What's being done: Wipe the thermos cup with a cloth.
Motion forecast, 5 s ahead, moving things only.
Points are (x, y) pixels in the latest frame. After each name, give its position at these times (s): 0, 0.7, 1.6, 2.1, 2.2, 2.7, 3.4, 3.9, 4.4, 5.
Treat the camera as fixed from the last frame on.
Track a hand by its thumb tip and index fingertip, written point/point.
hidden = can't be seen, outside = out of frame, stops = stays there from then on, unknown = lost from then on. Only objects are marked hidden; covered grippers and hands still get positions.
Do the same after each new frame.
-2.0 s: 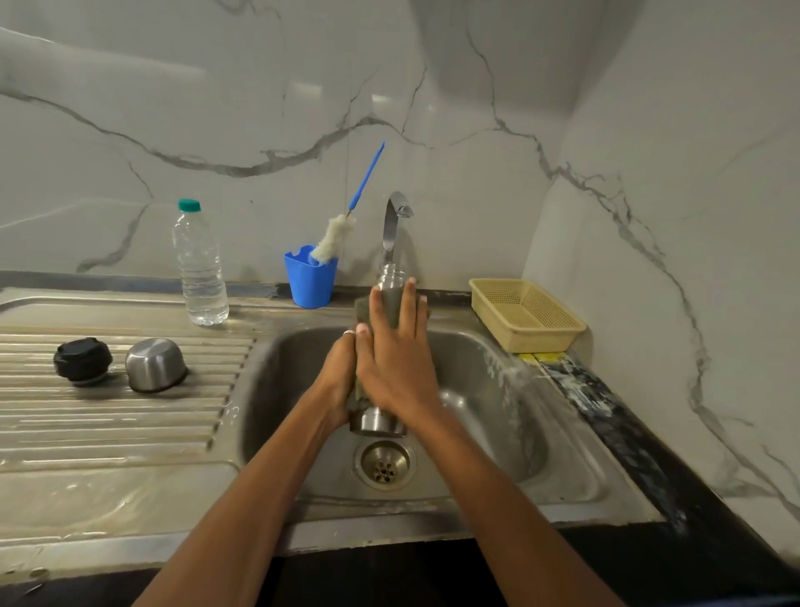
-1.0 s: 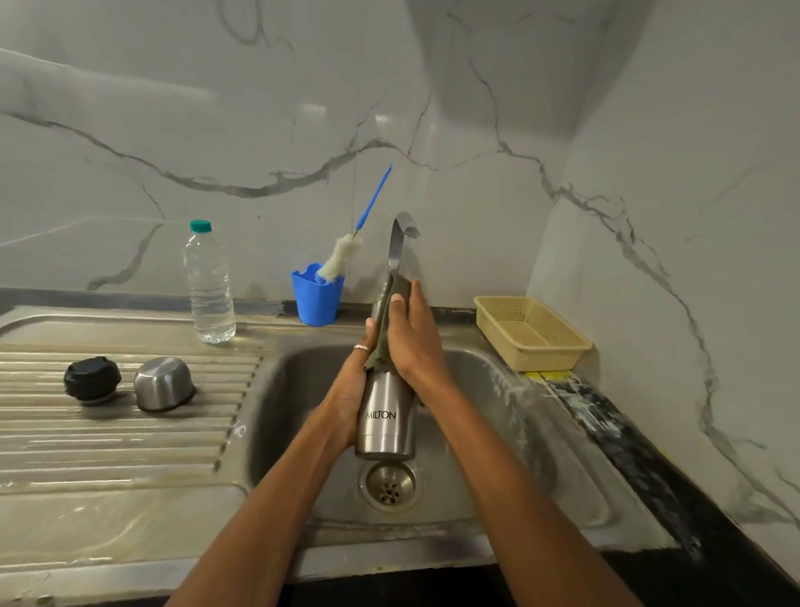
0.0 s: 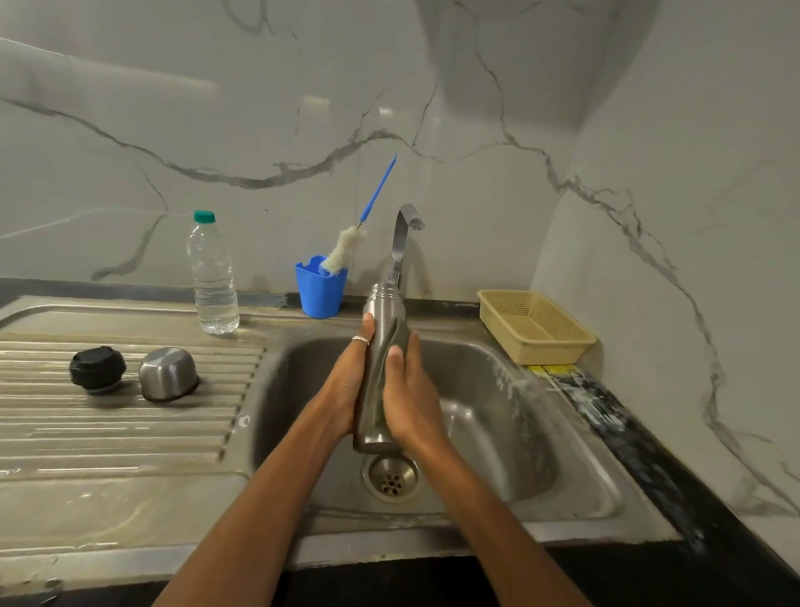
stainless steel thermos: (378, 365) (390, 371) (392, 374) (396, 378) (396, 388) (376, 367) (398, 382) (377, 359) (393, 380) (411, 391)
olive green cloth: (388, 369) (393, 323) (396, 336) (381, 365) (389, 325) (366, 374) (387, 319) (366, 379) (386, 341) (409, 347)
left hand: (374, 315)/(404, 342) (384, 315)/(417, 343) (383, 314)/(414, 333) (384, 336)/(410, 351) (387, 330)/(420, 345) (352, 318)/(378, 337) (385, 318)/(424, 340) (348, 316)/(382, 334) (373, 321)/(408, 336) (407, 319)/(443, 350)
right hand: (390, 343)/(408, 321) (407, 291)/(420, 275) (407, 300)/(419, 281) (382, 351)/(406, 309) (392, 325)/(411, 287) (368, 370)/(394, 328) (392, 294)/(414, 271) (368, 377)/(392, 327) (390, 311)/(414, 285) (421, 301)/(435, 291)

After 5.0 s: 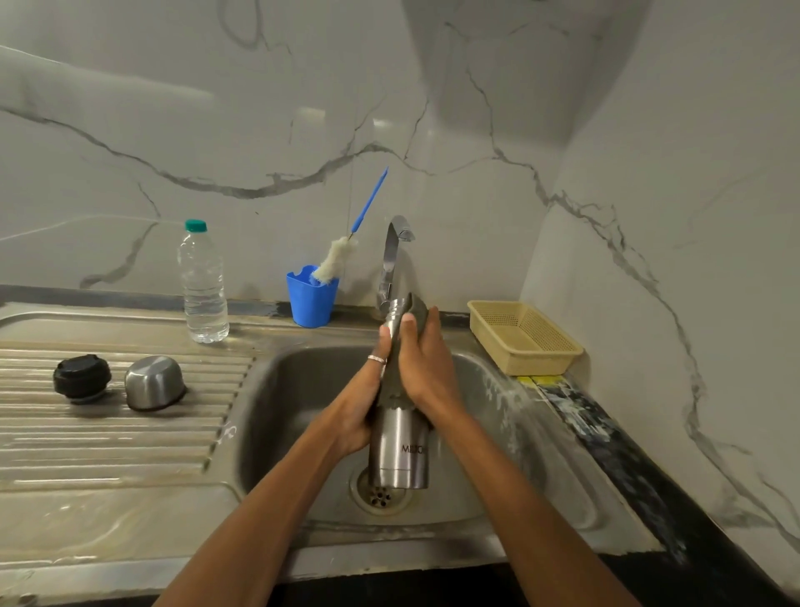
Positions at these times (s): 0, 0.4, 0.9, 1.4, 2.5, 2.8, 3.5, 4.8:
stainless steel thermos: (399, 400) (394, 398) (417, 371) (423, 385) (420, 379) (418, 390) (386, 360) (339, 327)
olive green cloth: (398, 357) (424, 352) (442, 383) (445, 392) (441, 388) (435, 391) (422, 371) (406, 400)
left hand: (395, 329)/(431, 360) (449, 396)/(405, 351) (433, 439)/(403, 343) (421, 430)/(405, 380) (423, 423)/(402, 374) (427, 428)/(407, 376) (414, 391)/(384, 347) (385, 351)/(346, 326)
right hand: (409, 312)/(424, 301) (394, 318)/(403, 329) (450, 317)/(450, 331) (442, 328)/(445, 340) (439, 323)/(446, 331) (436, 330)/(444, 337) (451, 312)/(408, 332) (419, 344)/(391, 369)

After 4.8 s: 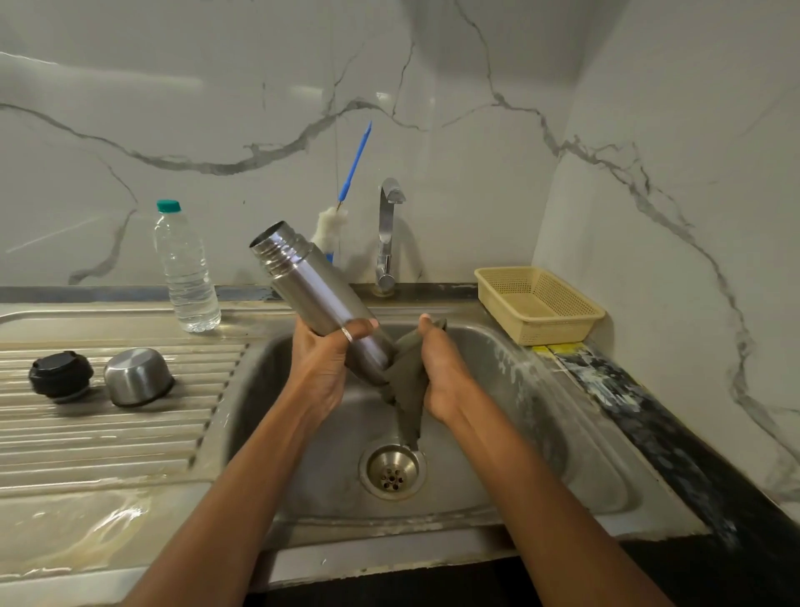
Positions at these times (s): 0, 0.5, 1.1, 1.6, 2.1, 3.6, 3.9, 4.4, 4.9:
stainless steel thermos: (328, 304) (345, 310) (330, 306) (328, 308) (375, 340) (431, 355) (414, 361) (416, 361) (415, 354)
olive green cloth: (409, 379) (403, 389) (420, 394) (421, 380) (411, 360) (441, 372) (433, 370) stops
left hand: (378, 327)/(338, 303) (394, 339)/(357, 305) (380, 329)/(342, 301) (376, 329)/(340, 302) (397, 367)/(367, 322) (431, 409)/(405, 315) (428, 401)/(378, 317) (430, 406)/(384, 320) (428, 405)/(394, 316)
right hand: (419, 317)/(391, 347) (420, 329)/(386, 362) (426, 330)/(402, 357) (435, 316)/(408, 349) (415, 289)/(391, 314) (435, 298)/(450, 310) (408, 310)/(419, 314) stops

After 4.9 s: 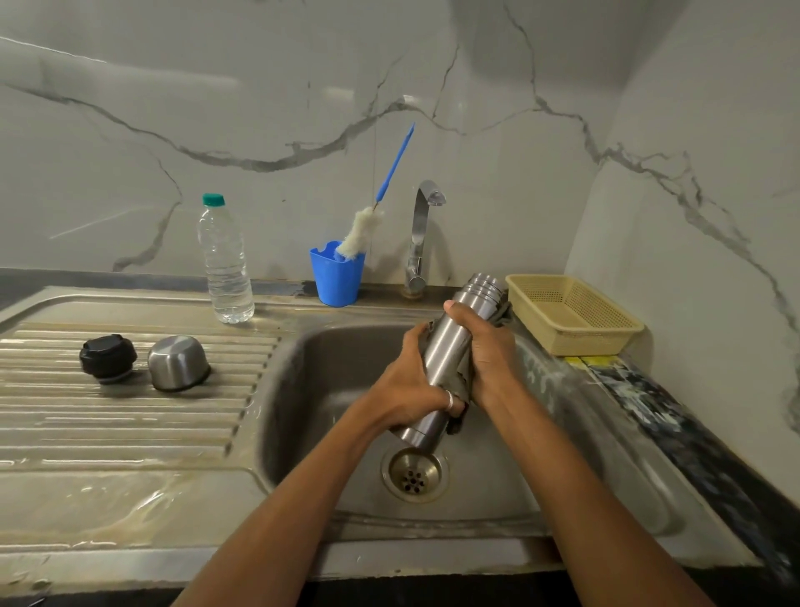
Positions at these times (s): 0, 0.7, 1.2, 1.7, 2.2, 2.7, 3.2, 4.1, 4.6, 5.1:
stainless steel thermos: (448, 358) (452, 357) (455, 355) (451, 355) (440, 351) (385, 313) (130, 238) outside outside outside
olive green cloth: (464, 373) (459, 382) (460, 382) (460, 380) (466, 353) (441, 349) (365, 361) (308, 383) (296, 385) (283, 392)
left hand: (460, 410)/(428, 319) (461, 417)/(436, 340) (462, 416)/(440, 332) (458, 412)/(421, 330) (465, 408)/(422, 333) (421, 358)/(373, 309) (173, 303)/(90, 228) (37, 325)/outside (42, 338)/outside (57, 338)/outside
right hand: (442, 310)/(450, 319) (451, 316)/(468, 323) (449, 312)/(467, 322) (449, 311)/(463, 318) (483, 289)/(458, 309) (475, 292)/(424, 317) (395, 288)/(372, 300) (317, 311)/(315, 344) (306, 308)/(306, 347) (301, 315)/(294, 359)

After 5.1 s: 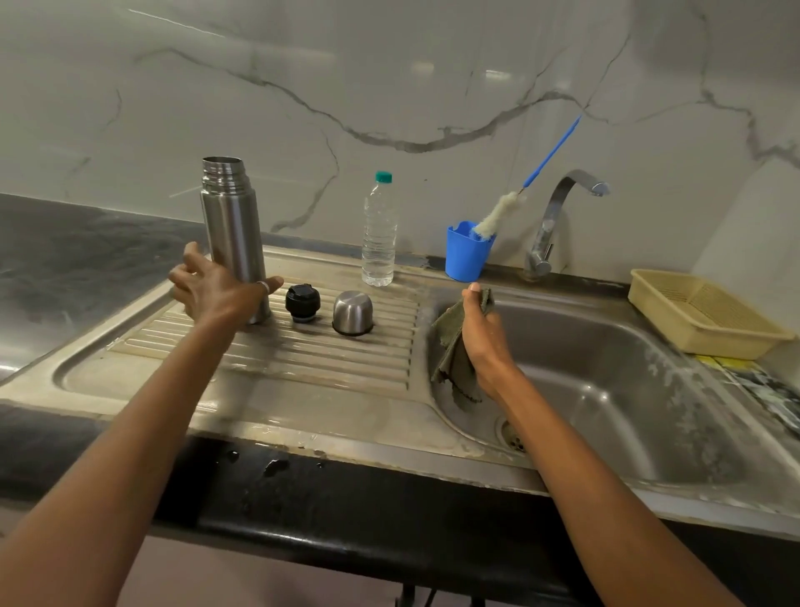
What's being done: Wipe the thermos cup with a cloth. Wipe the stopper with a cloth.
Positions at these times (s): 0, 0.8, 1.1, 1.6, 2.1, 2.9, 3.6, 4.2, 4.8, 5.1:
olive green cloth: (451, 347) (456, 347) (469, 338) (555, 337) (545, 314) (564, 369) (546, 341) (549, 349) (553, 350) (560, 356)
black thermos stopper: (302, 302) (327, 258) (337, 240) (525, 299) (519, 320) (545, 317) (527, 327) (516, 303) stops
left hand: (278, 281)/(201, 252) (308, 308)/(307, 299) (356, 251)/(326, 230) (527, 297)/(529, 293) (523, 316)/(538, 322) (552, 322)/(551, 305) (535, 292)/(538, 335) (517, 291)/(530, 302) (508, 289)/(519, 299) (505, 287)/(514, 297)
right hand: (472, 284)/(463, 321) (476, 284)/(462, 323) (507, 276)/(468, 302) (604, 288)/(544, 311) (534, 298)/(529, 277) (570, 297)/(554, 330) (558, 293)/(551, 329) (547, 287)/(525, 308) (540, 298)/(527, 310) (541, 311)/(528, 314)

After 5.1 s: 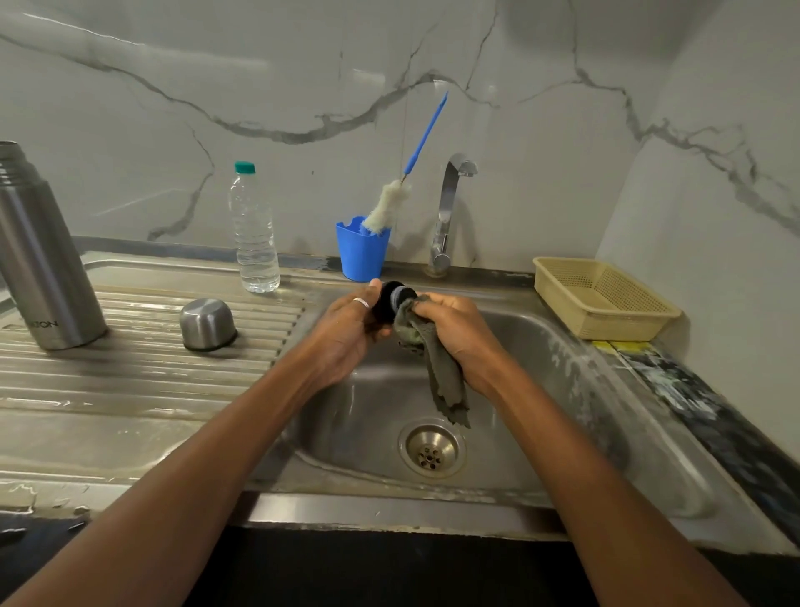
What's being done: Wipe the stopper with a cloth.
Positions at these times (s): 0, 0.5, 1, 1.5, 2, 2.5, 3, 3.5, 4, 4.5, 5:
olive green cloth: (435, 354) (447, 344) (419, 350) (444, 364) (440, 359) (436, 352) (437, 360) (435, 356) (435, 349) (438, 349) (437, 367)
black thermos stopper: (392, 302) (391, 312) (399, 323) (423, 326) (419, 321) (418, 325) (417, 328) (417, 331) (415, 327) (419, 329) (412, 335)
left hand: (373, 281)/(392, 292) (387, 289)/(397, 304) (403, 306)/(417, 313) (425, 340)/(438, 321) (423, 327)/(436, 322) (423, 329)/(431, 326) (418, 330)/(429, 333) (420, 330)/(427, 342) (423, 339)/(432, 338) (417, 317)/(429, 339) (403, 303)/(401, 344)
right hand: (411, 305)/(397, 309) (440, 277)/(425, 295) (417, 288)/(410, 289) (441, 302)/(428, 327) (439, 290)/(434, 319) (440, 284)/(436, 315) (436, 291)/(432, 323) (437, 288)/(433, 318) (439, 283)/(434, 309) (446, 279)/(439, 311) (425, 308)/(411, 330)

